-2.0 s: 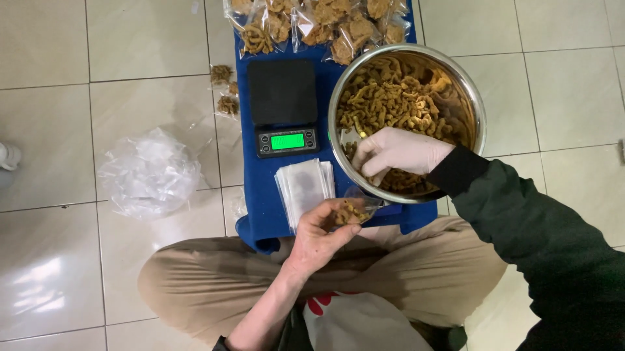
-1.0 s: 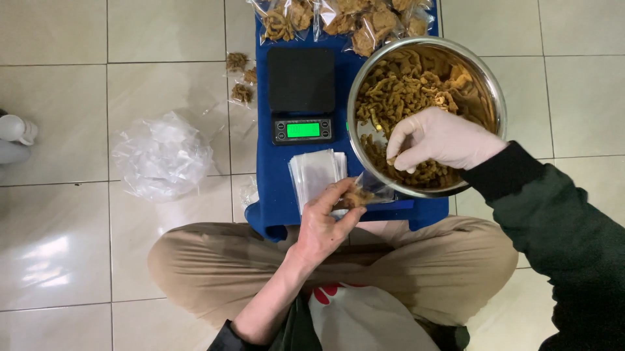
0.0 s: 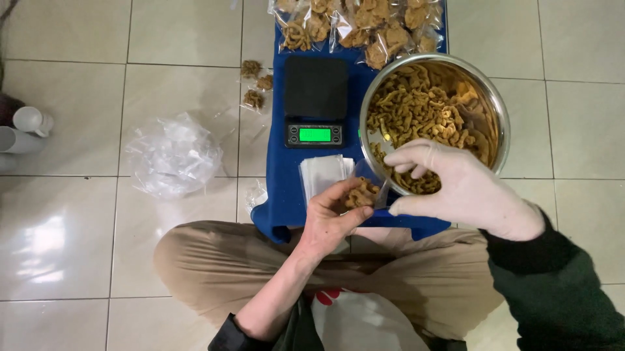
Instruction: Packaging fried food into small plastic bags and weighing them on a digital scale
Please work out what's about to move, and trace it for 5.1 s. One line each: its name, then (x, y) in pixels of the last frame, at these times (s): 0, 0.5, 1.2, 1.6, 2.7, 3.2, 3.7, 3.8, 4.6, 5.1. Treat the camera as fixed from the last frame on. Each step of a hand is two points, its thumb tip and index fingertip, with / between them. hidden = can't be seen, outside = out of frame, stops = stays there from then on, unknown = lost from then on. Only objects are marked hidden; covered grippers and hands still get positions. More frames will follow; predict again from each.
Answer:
small clear plastic bag of fried food: (363, 193) (364, 177) (371, 178) (377, 180) (369, 183) (372, 188) (369, 183) (371, 181) (373, 181) (376, 182)
left hand: (368, 215)/(363, 181) (383, 203)/(377, 153) (357, 148)/(364, 147) (383, 166)/(371, 145) (357, 164)/(361, 157) (353, 170)/(356, 160) (359, 167)/(356, 145) (361, 167)/(362, 145) (353, 162)/(362, 160) (352, 160)/(363, 165)
right hand: (401, 208)/(390, 164) (385, 182)/(387, 184) (394, 155)/(398, 162) (397, 153)/(400, 159) (386, 168)/(386, 158) (392, 171)/(390, 165) (389, 172)/(388, 164) (391, 169)/(388, 160) (398, 163)/(397, 159) (403, 166)/(399, 168)

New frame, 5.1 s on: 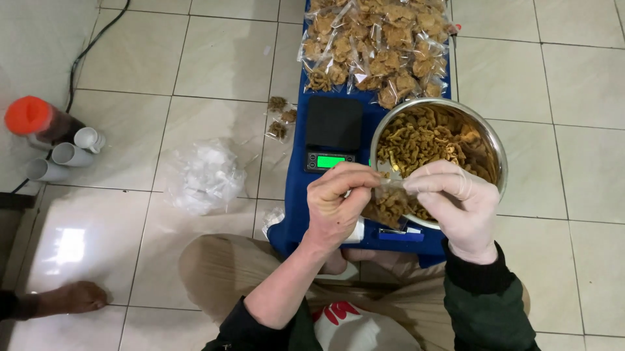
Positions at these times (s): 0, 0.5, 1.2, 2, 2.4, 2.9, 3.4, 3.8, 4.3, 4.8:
small clear plastic bag of fried food: (389, 202) (391, 198) (390, 199) (383, 200) (368, 189) (367, 201) (373, 197) (387, 198) (387, 200) (388, 203)
blue stapler: (399, 234) (399, 234) (399, 234) (399, 234) (399, 234) (388, 238) (435, 219) (420, 207) stops
left hand: (368, 181)/(378, 185) (368, 184)/(378, 188) (378, 184)/(375, 174) (379, 180)/(379, 177) (364, 168)/(365, 166) (367, 178)/(369, 175) (376, 185)/(379, 184) (385, 192)/(389, 191) (386, 193)/(391, 192) (387, 194)/(394, 194)
right hand: (413, 189)/(409, 190) (408, 187)/(414, 176) (405, 185)/(407, 180) (415, 185)/(418, 168) (411, 259)/(397, 254) (387, 253)/(390, 224) (428, 239)/(430, 197) (422, 219)/(414, 187) (418, 216)/(410, 189) (417, 215)/(411, 195)

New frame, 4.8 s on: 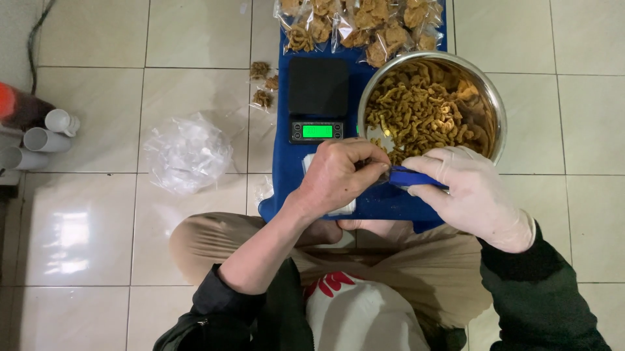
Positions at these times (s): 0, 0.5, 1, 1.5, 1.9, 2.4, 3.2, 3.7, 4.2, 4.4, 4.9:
small clear plastic bag of fried food: (381, 175) (374, 176) (374, 181) (374, 181) (372, 177) (370, 177) (363, 176) (388, 189) (332, 108) (331, 39) (318, 15)
blue stapler: (416, 177) (417, 176) (410, 174) (411, 174) (412, 170) (391, 232) (381, 201) (385, 201) stops
left hand: (380, 167)/(387, 165) (368, 161)/(372, 160) (373, 160)/(381, 160) (372, 161)/(380, 161) (368, 157)/(377, 157) (356, 143)/(358, 145) (347, 153)/(347, 139) (379, 195)/(372, 151) (327, 120)/(319, 94) (326, 34)/(318, 21) (335, 35)/outside
right hand: (413, 187)/(406, 165) (411, 185)/(408, 160) (400, 182)/(395, 162) (401, 185)/(398, 161) (399, 189)/(404, 153) (393, 248)/(382, 215) (387, 217)/(379, 193) (394, 205)/(394, 182) (410, 220)/(414, 190) (412, 228)/(415, 201) (417, 235)/(422, 211)

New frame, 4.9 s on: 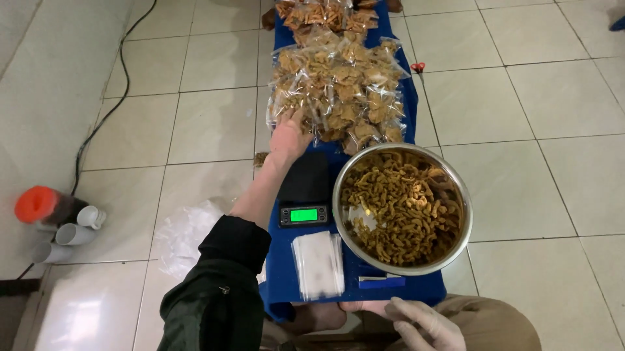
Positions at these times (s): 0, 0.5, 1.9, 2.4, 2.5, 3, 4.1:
small clear plastic bag of fried food: (288, 130) (279, 115) (217, 189) stops
small clear plastic bag of fried food: hidden hidden hidden hidden (300, 278) (300, 284) (305, 297)
left hand: (309, 138)/(302, 108) (285, 141)/(286, 125) (309, 309)/(306, 292) (306, 307)/(304, 296) (302, 303)/(303, 296) (286, 287)/(288, 281) (291, 307)/(292, 306)
right hand: (397, 328)/(395, 302) (382, 329)/(375, 303) (332, 346)/(324, 326) (332, 345)/(325, 325) (332, 345)/(324, 324) (332, 333)/(323, 314) (321, 304)/(315, 292)

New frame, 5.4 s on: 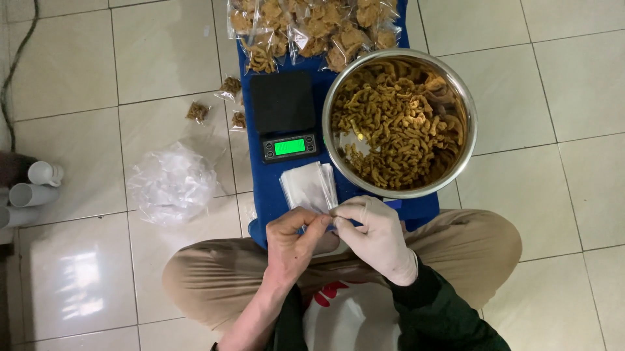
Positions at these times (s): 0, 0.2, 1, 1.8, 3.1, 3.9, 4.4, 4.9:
small clear plastic bag of fried food: (325, 210) (326, 209) (315, 212) (298, 193) (345, 173) (345, 178) (341, 192) (338, 190)
left hand: (327, 216)/(326, 232) (320, 213)/(318, 203) (310, 210)/(311, 209) (299, 196)/(302, 193) (334, 168)/(344, 156) (335, 176)/(343, 154) (353, 203)/(338, 162) (340, 195)/(342, 185)
right hand: (339, 217)/(333, 221) (343, 214)/(337, 219) (361, 141)/(352, 134) (381, 120)/(379, 122) (355, 171)/(342, 162) (353, 203)/(341, 187) (350, 197)/(350, 204) (391, 134)/(379, 130)

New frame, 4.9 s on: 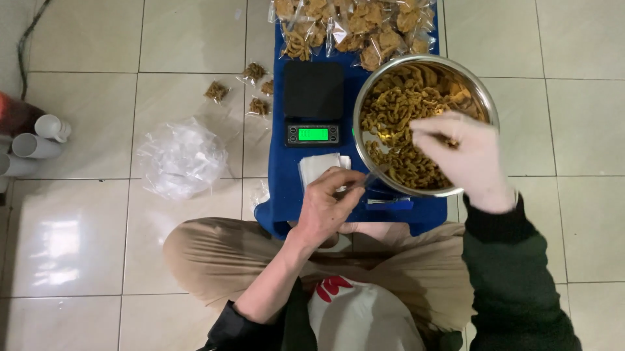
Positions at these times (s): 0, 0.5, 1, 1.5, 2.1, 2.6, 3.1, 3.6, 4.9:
left hand: (362, 187)/(366, 178) (355, 198)/(355, 179) (351, 193)/(357, 182) (350, 193)/(359, 181) (352, 190)/(352, 180) (351, 188)/(347, 178) (356, 189)/(351, 176) (359, 190)/(356, 176) (369, 195)/(372, 178)
right hand: (420, 133)/(410, 128) (407, 120)/(409, 130) (407, 134)/(410, 136) (408, 173)/(408, 159) (386, 143)/(375, 134) (369, 162)/(372, 151) (381, 165)/(373, 162) (400, 158)/(390, 154) (412, 162)/(394, 156)

